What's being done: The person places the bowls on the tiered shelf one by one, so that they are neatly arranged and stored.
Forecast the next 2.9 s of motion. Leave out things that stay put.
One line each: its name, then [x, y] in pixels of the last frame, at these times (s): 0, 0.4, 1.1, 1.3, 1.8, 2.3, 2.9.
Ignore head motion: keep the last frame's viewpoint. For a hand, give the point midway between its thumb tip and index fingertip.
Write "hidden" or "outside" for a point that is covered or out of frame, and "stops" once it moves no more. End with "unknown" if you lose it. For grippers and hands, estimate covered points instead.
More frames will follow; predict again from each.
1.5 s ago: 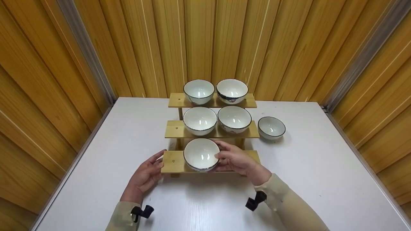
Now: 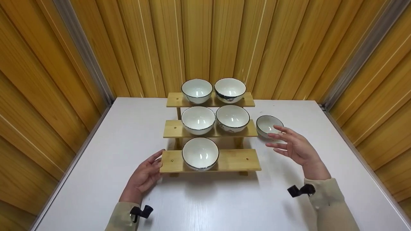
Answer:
white ceramic bowl with dark rim: [270, 126] [270, 126] [270, 126] [270, 127] [276, 128] [277, 134] [254, 149]
right hand: [278, 132] [288, 132] [282, 130] [283, 131] [289, 132] [291, 135] [268, 147]

